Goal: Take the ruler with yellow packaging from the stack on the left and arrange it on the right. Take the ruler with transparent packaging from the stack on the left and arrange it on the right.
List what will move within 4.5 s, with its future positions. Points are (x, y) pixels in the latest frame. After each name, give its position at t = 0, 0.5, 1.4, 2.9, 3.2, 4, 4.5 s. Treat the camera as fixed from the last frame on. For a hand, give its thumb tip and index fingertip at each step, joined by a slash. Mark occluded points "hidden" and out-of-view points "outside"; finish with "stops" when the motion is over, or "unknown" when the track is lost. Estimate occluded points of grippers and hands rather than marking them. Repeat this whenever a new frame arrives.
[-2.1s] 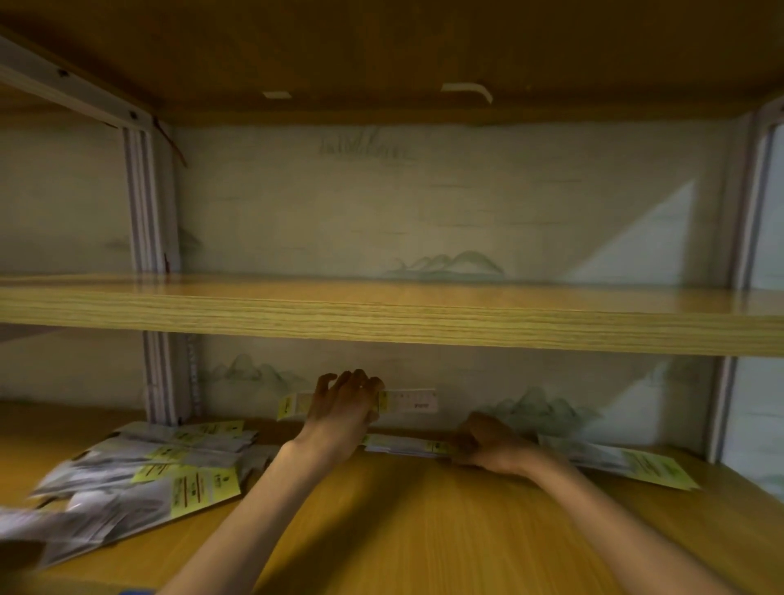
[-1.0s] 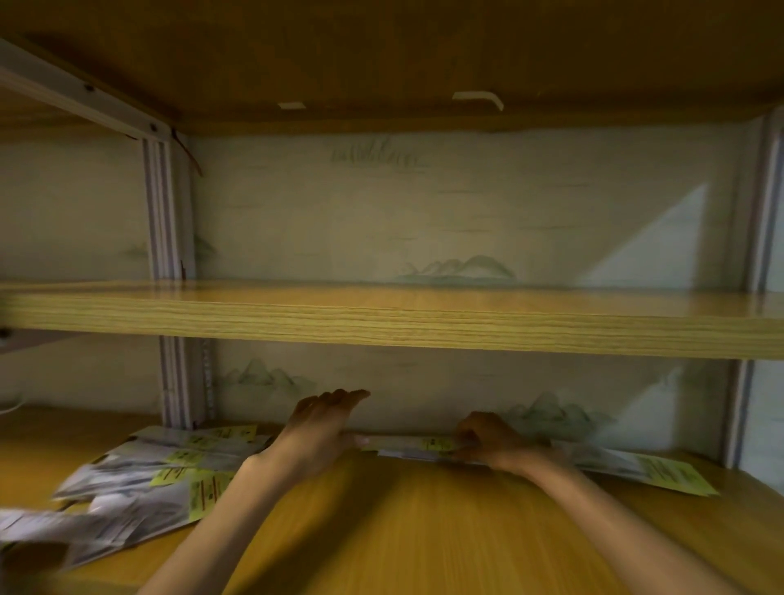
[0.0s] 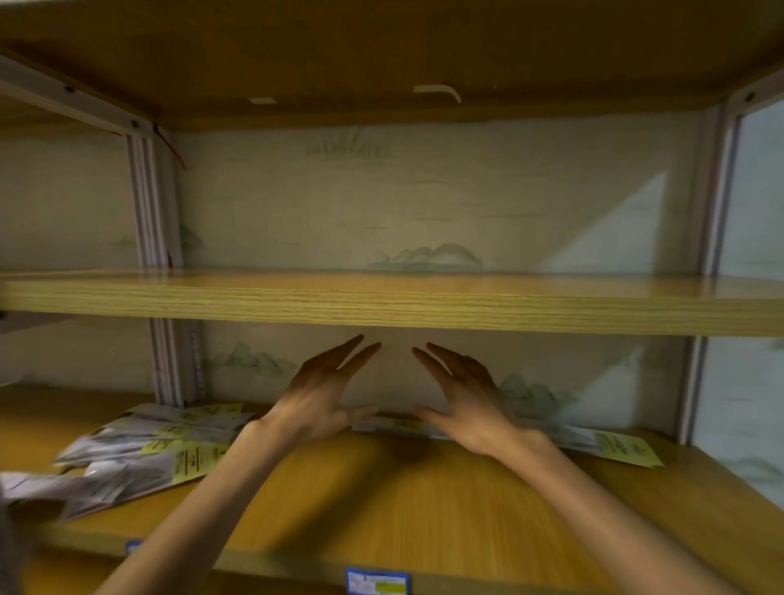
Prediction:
white ruler in transparent sleeve: (43, 486) (43, 486) hidden (297, 414) (305, 418) (327, 417) (356, 403)
transparent ruler set pouch with yellow header: (147, 476) (147, 476) (147, 476) (153, 477) (156, 478) (167, 456) (186, 398)
left hand: (381, 407)/(375, 337) (217, 416)/(217, 343) (71, 484)/(69, 473) (144, 482)/(173, 411) (140, 504)/(130, 473) (145, 483)/(171, 420) (176, 420)/(187, 367)
right hand: (412, 404)/(417, 342) (285, 417)/(302, 360) (231, 429)/(256, 377) (267, 431)/(276, 395) (279, 434)/(287, 398) (309, 432)/(311, 399) (351, 421)/(353, 388)

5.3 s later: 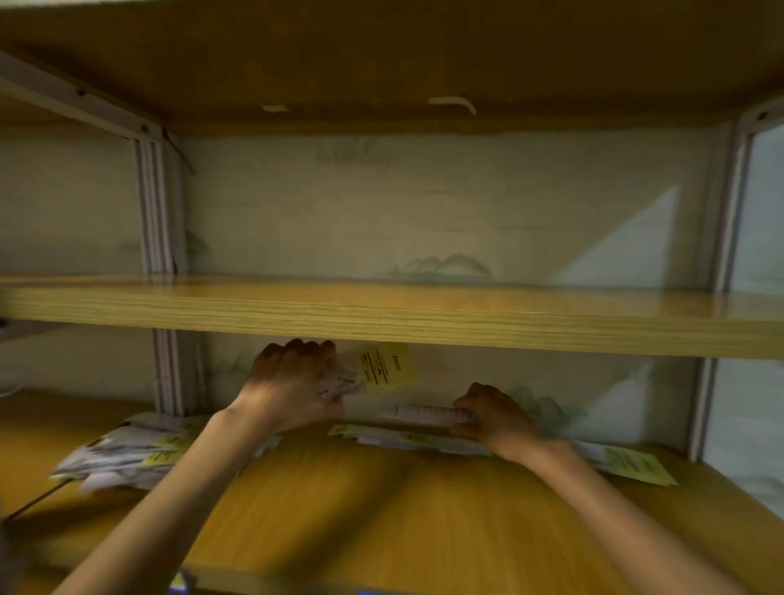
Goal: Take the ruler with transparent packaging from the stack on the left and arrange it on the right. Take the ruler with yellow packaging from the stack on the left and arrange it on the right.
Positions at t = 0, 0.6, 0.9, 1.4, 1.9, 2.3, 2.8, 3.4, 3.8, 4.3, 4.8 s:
white ruler in transparent sleeve: (443, 416) (404, 428) (407, 432) hidden hidden hidden hidden hidden hidden hidden hidden
transparent ruler set pouch with yellow header: (343, 374) (349, 391) (361, 403) (394, 401) (499, 407) (572, 416) (585, 443) (567, 450) (587, 454) stops
left hand: (346, 401)/(330, 360) (351, 410)/(338, 373) (361, 416)/(352, 371) (398, 418)/(396, 374) (504, 441)/(494, 387) (604, 445)/(571, 389) (541, 444)/(529, 382) (524, 439)/(513, 382) (401, 431)/(398, 368) (138, 461)/(169, 431) (138, 441)/(164, 421)
right hand: (450, 425)/(454, 412) (416, 438)/(424, 413) (419, 440)/(430, 409) (403, 433)/(417, 335) (492, 440)/(491, 381) (583, 439)/(576, 399) (606, 459)/(595, 417) (568, 447)/(563, 396) (447, 435)/(443, 378) (273, 434)/(287, 382) (276, 434)/(287, 382)

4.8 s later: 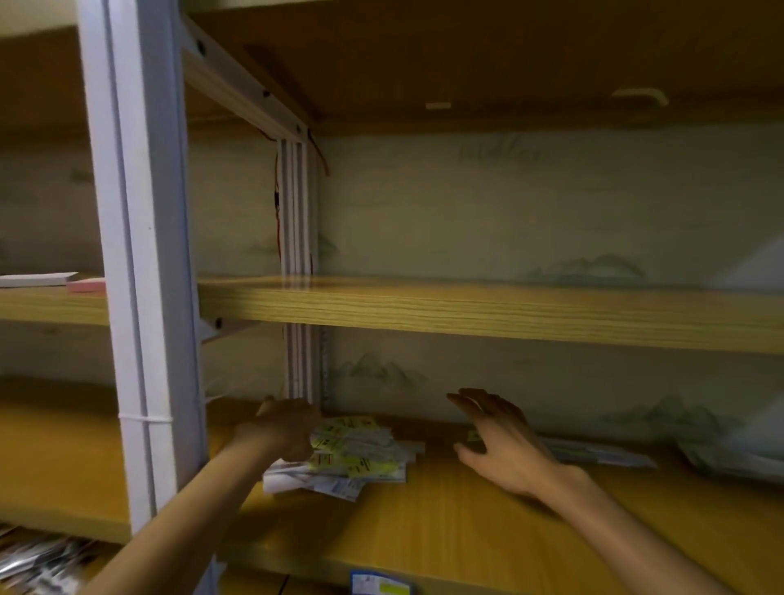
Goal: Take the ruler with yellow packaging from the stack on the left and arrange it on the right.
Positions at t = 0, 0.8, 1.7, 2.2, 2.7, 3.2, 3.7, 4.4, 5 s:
ruler in yellow packaging: hidden hidden (436, 398) (460, 413) (473, 410) (478, 406) (500, 407) (638, 434) (570, 429)
ruler in yellow packaging: hidden hidden hidden hidden hidden (334, 398) (340, 362) (477, 373) (478, 375)
left hand: (300, 443)/(314, 422) (308, 435)/(329, 417) (310, 432)/(340, 375) unknown
right hand: (450, 439)/(449, 385) (456, 442)/(453, 387) (483, 417)/(464, 378) (502, 424)/(489, 396) (514, 421)/(503, 396) (519, 414)/(508, 389) (552, 422)/(533, 397) (684, 448)/(667, 419) (589, 432)/(591, 408)

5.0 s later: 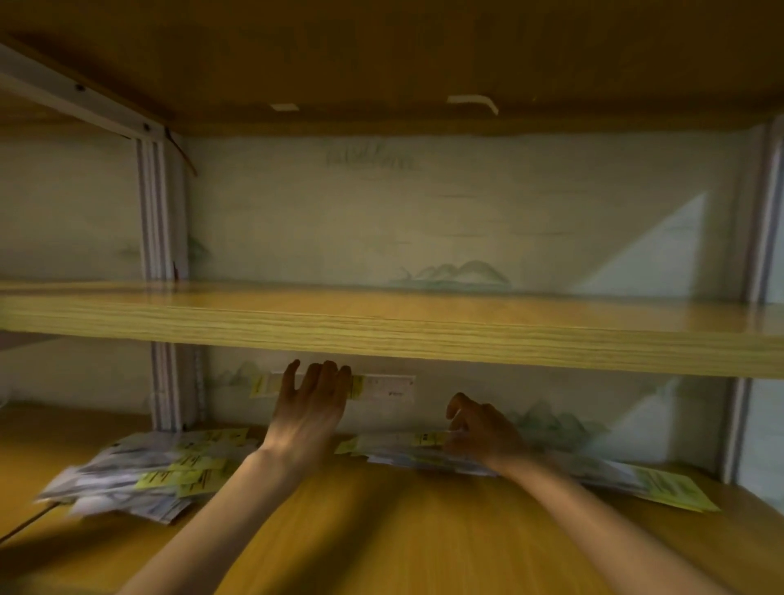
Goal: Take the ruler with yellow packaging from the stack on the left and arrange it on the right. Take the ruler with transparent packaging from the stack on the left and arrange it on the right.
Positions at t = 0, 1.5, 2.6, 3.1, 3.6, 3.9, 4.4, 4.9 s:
ruler in yellow packaging: (333, 386) (411, 434) (393, 466) stops
left hand: (298, 446)/(326, 386) (368, 419)/(375, 375) (380, 427)/(379, 371) (245, 437)/(251, 376) (146, 454)/(189, 423) (157, 445)/(182, 420) (172, 454)/(197, 436) (166, 442)/(201, 403)
right hand: (443, 444)/(449, 419) (445, 436)/(446, 430) (441, 431)/(441, 373) (347, 445)/(353, 383) (258, 451)/(274, 391) (266, 450)/(281, 393) (284, 449)/(296, 399) (266, 440)/(279, 387)

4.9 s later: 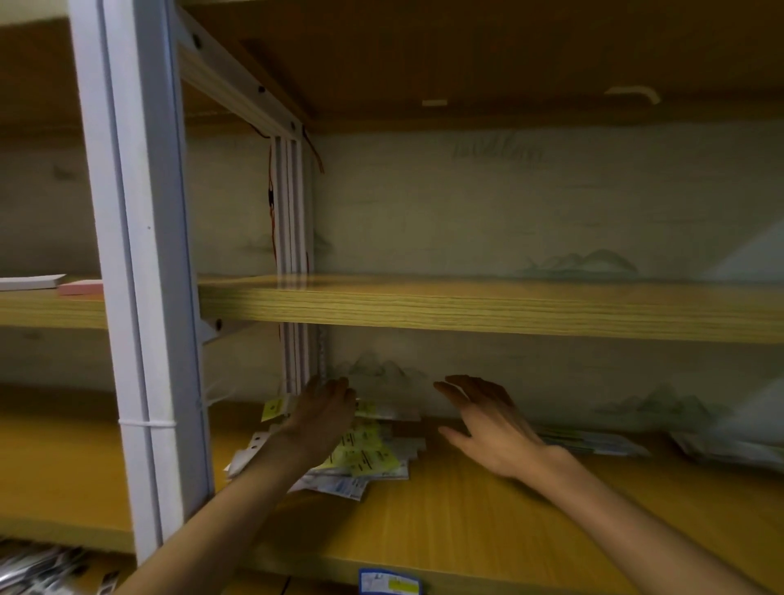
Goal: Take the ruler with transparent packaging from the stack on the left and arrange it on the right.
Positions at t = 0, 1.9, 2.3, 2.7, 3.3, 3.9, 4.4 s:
ruler in yellow packaging: (341, 409) (453, 406) (450, 409) (455, 415) (455, 411) (478, 403) (577, 423)
transparent ruler set pouch with yellow header: hidden (327, 434) (327, 434) (336, 426) (353, 458) (340, 404) (442, 363)
left hand: (325, 425)/(347, 389) (327, 444)/(316, 431) (332, 454)/(315, 442) (342, 449)/(329, 413) (349, 487)/(347, 451) (326, 421)/(328, 367) (416, 390)/(413, 340)
right hand: (437, 421)/(436, 372) (491, 417)/(476, 390) (490, 421)/(474, 393) (492, 428)/(479, 401) (493, 428)/(480, 397) (520, 422)/(507, 387) (654, 451)/(633, 448)

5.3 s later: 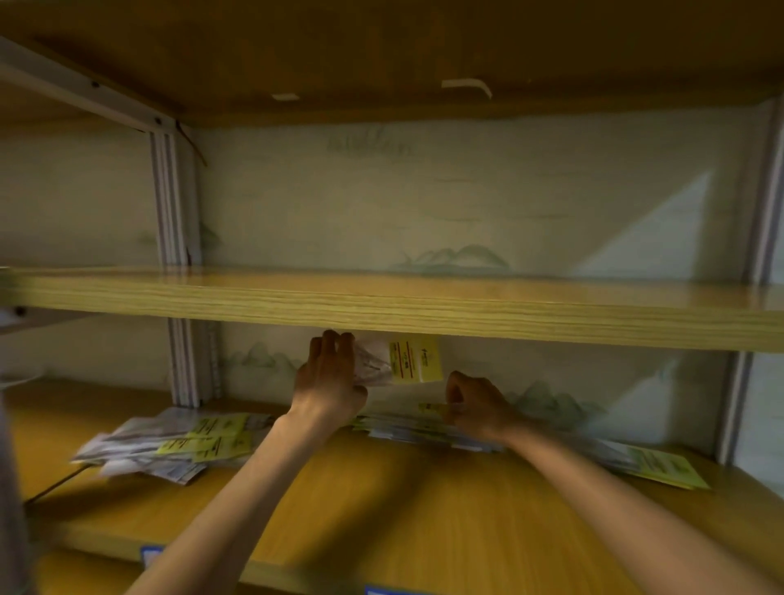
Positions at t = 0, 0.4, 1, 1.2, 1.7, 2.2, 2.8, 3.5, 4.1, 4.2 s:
ruler in yellow packaging: (423, 412) (414, 425) (414, 433) stops
transparent ruler set pouch with yellow header: (377, 361) (381, 378) (517, 389) (593, 401) (612, 435) (604, 454) (622, 455) stops
left hand: (358, 384)/(351, 340) (359, 397)/(358, 352) (503, 407)/(505, 358) (590, 420)/(580, 357) (585, 434)/(564, 367) (556, 439)/(556, 384) (364, 435)/(369, 369) (146, 455)/(167, 432) (142, 460)/(168, 419) (143, 458)/(167, 417)
right hand: (448, 413)/(453, 404) (443, 437)/(441, 416) (528, 430)/(532, 346) (588, 431)/(580, 368) (618, 453)/(607, 415) (612, 479)/(600, 438) (393, 434)/(402, 382) (318, 429)/(333, 382) (323, 447)/(335, 396) (320, 449)/(332, 400)

